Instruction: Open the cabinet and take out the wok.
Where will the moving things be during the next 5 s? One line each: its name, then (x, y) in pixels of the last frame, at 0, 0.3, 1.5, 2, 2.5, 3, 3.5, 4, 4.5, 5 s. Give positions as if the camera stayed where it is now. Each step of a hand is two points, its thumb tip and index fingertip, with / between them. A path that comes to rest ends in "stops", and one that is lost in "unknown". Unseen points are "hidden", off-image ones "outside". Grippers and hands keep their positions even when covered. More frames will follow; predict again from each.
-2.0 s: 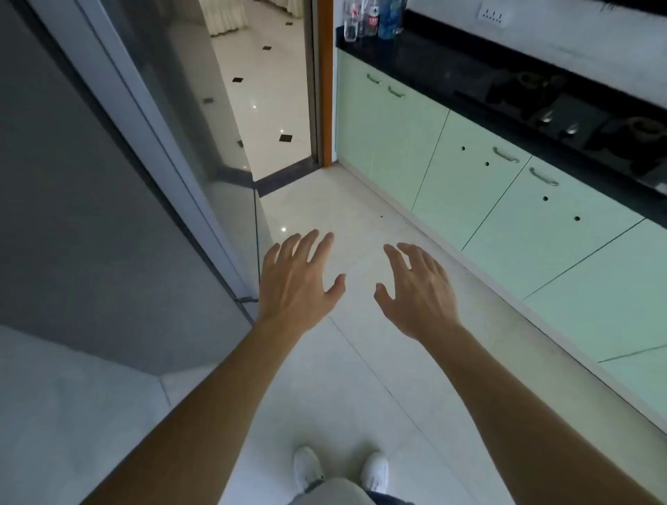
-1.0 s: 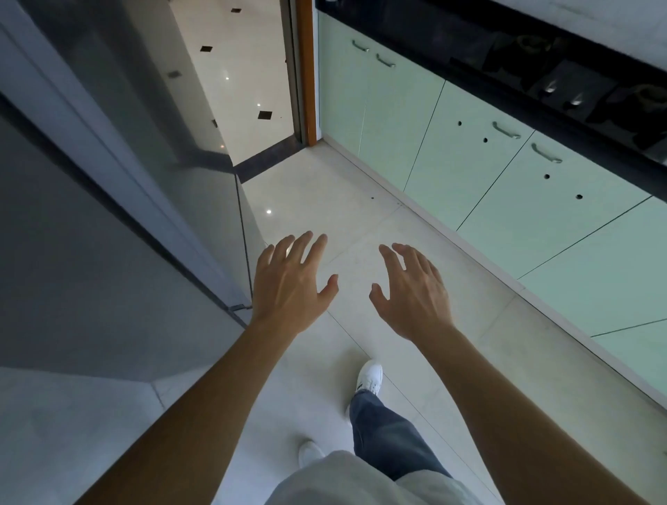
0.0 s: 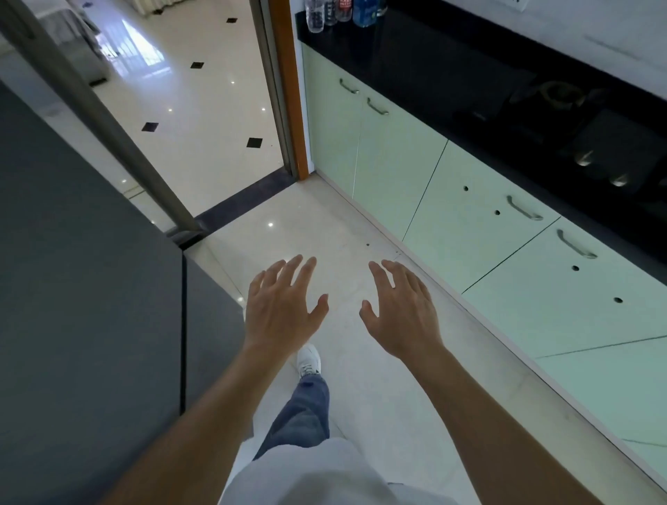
pale green cabinet door: (333, 133) (333, 133) (333, 133) (333, 133) (333, 133) (342, 127) (321, 116) (295, 102) (293, 95) (287, 96)
left hand: (326, 296)/(309, 262) (302, 211)/(289, 184) (333, 56)/(326, 44) (334, 52)/(336, 44) (341, 84)/(350, 77) (341, 102)/(351, 89) (308, 112)/(320, 99) (276, 94)/(280, 93) (277, 106)/(295, 89) (276, 116)/(287, 102)
right hand: (366, 305)/(379, 270) (341, 221)/(352, 193) (352, 78)/(359, 64) (347, 85)/(359, 74) (352, 108)/(368, 100) (356, 120)/(371, 112) (347, 132)/(358, 122) (340, 139)/(351, 148) (340, 169)/(365, 152) (337, 168)/(359, 158)

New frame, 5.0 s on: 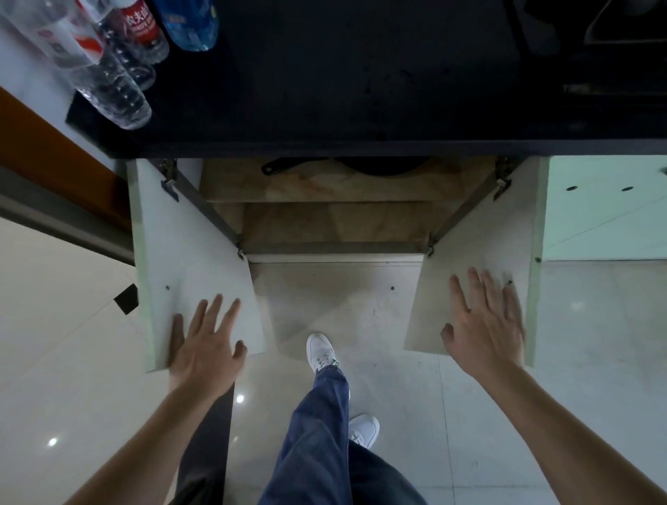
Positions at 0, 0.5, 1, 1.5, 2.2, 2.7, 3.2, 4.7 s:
pale green cabinet door: (193, 266) (164, 269) (179, 229) stops
pale green cabinet door: (485, 260) (521, 271) (492, 298) stops
black wok with long handle: (379, 165) (379, 165) (365, 164) (342, 166) (352, 173) (350, 180) (346, 182) outside
left hand: (246, 337)/(233, 293) (233, 305)/(221, 268) (280, 200)/(277, 160) (306, 223)/(301, 188) (356, 196)/(351, 203) (334, 240)/(331, 243) (327, 234)/(327, 250) outside
right hand: (451, 333)/(462, 284) (471, 328)/(485, 286) (368, 299)/(383, 264) (351, 288)/(368, 256) (367, 273)/(387, 245) (335, 214)/(332, 220) (313, 217)/(318, 225) (463, 436)/(486, 463)

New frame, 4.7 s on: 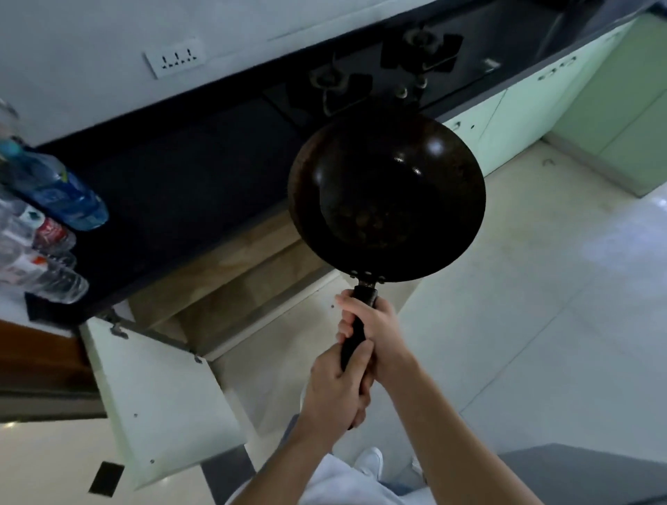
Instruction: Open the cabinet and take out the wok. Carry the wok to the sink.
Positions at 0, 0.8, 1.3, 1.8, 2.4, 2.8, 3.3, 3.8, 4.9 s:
black wok with long handle: (387, 193) (541, 124) outside outside outside outside outside outside outside
left hand: (366, 344)/(363, 376) (451, 236)/(436, 256) (596, 225)/(574, 244) outside outside outside outside outside outside
right hand: (333, 302)/(344, 305) (442, 202)/(448, 209) (579, 193)/(587, 201) outside outside outside outside outside outside

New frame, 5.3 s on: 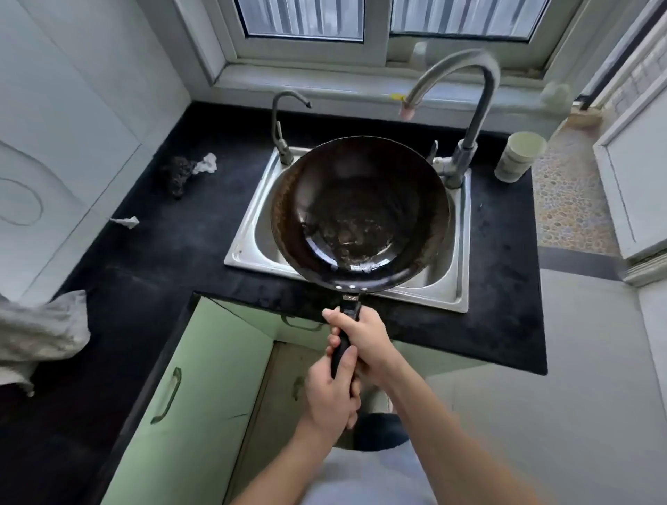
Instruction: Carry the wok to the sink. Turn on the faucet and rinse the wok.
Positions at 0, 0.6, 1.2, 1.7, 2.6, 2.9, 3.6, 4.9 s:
black wok with long handle: (362, 214) (349, 199) (342, 206) (339, 199) (355, 198) (357, 200) (356, 200) (335, 202)
left hand: (351, 351)/(352, 377) (337, 303)/(338, 326) (319, 299)/(319, 318) (315, 292)/(314, 311) (328, 290)/(327, 310) (329, 291)/(328, 311) (330, 292)/(329, 311) (315, 293)/(313, 311)
right hand: (323, 315)/(337, 325) (315, 279)/(325, 286) (305, 277)/(315, 292) (348, 257)/(351, 270) (428, 168)/(426, 158) (428, 167)/(429, 146) (421, 168)/(424, 155) (299, 272)/(306, 278)

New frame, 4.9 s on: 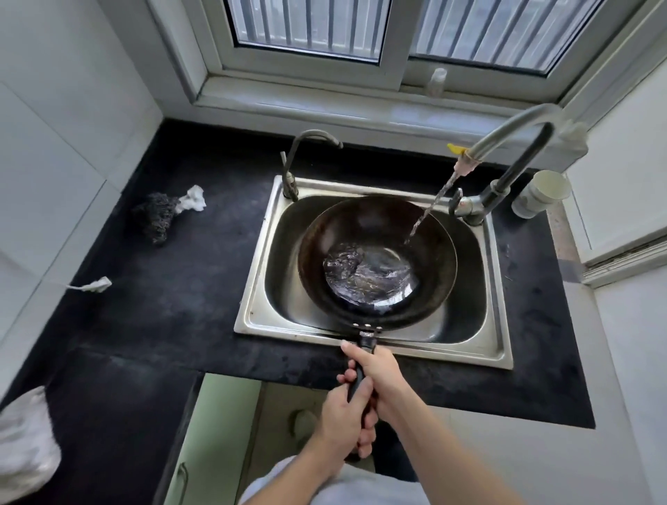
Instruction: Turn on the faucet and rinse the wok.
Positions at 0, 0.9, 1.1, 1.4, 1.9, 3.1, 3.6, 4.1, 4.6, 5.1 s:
black wok with long handle: (377, 263) (382, 209) (367, 233) (383, 249) (368, 222) (373, 248) (370, 252) (366, 254) (372, 244) (386, 266)
left hand: (370, 381)/(371, 406) (389, 340)/(394, 365) (378, 361)/(383, 388) (379, 379)/(382, 408) (377, 347)/(380, 374) (376, 374)/(381, 401) (375, 375)/(377, 402) (371, 377)/(377, 406) (371, 365)/(373, 391) (384, 381)/(387, 410)
right hand: (339, 348)/(349, 356) (351, 312)/(365, 316) (342, 336)/(356, 338) (347, 347)/(358, 353) (341, 324)/(356, 326) (341, 349)/(355, 352) (339, 352)/(354, 357) (338, 353)/(351, 360) (339, 343)/(355, 351) (356, 360)/(364, 368)

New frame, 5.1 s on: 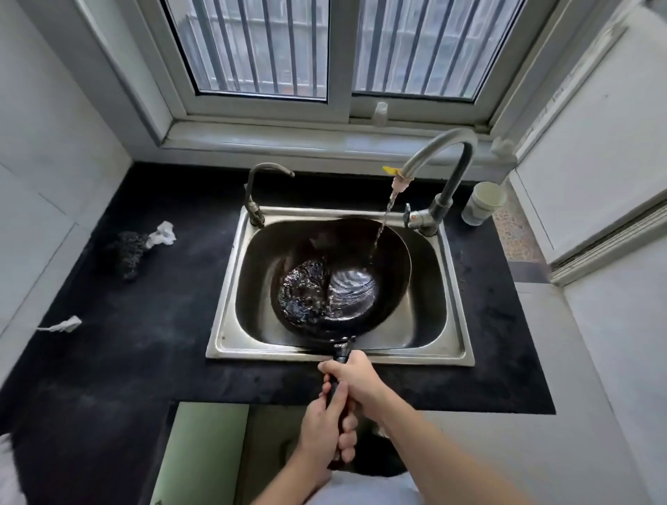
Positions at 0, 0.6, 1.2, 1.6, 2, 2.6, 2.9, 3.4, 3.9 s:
black wok with long handle: (342, 279) (340, 265) (342, 237) (342, 246) (327, 251) (322, 274) (319, 274) (311, 252) (319, 247)
left hand: (346, 387)/(350, 414) (346, 383)/(347, 411) (353, 350)/(354, 375) (355, 358)/(359, 387) (331, 370)/(338, 402) (318, 391)/(331, 423) (328, 402)/(318, 441) (326, 396)/(317, 433) (336, 388)/(330, 418)
right hand: (322, 371)/(329, 377) (316, 361)/(325, 366) (324, 333)/(332, 335) (324, 340)/(334, 343) (298, 348)/(311, 357) (289, 372)/(301, 375) (285, 377)/(301, 376) (280, 364)/(297, 367) (292, 359)/(304, 360)

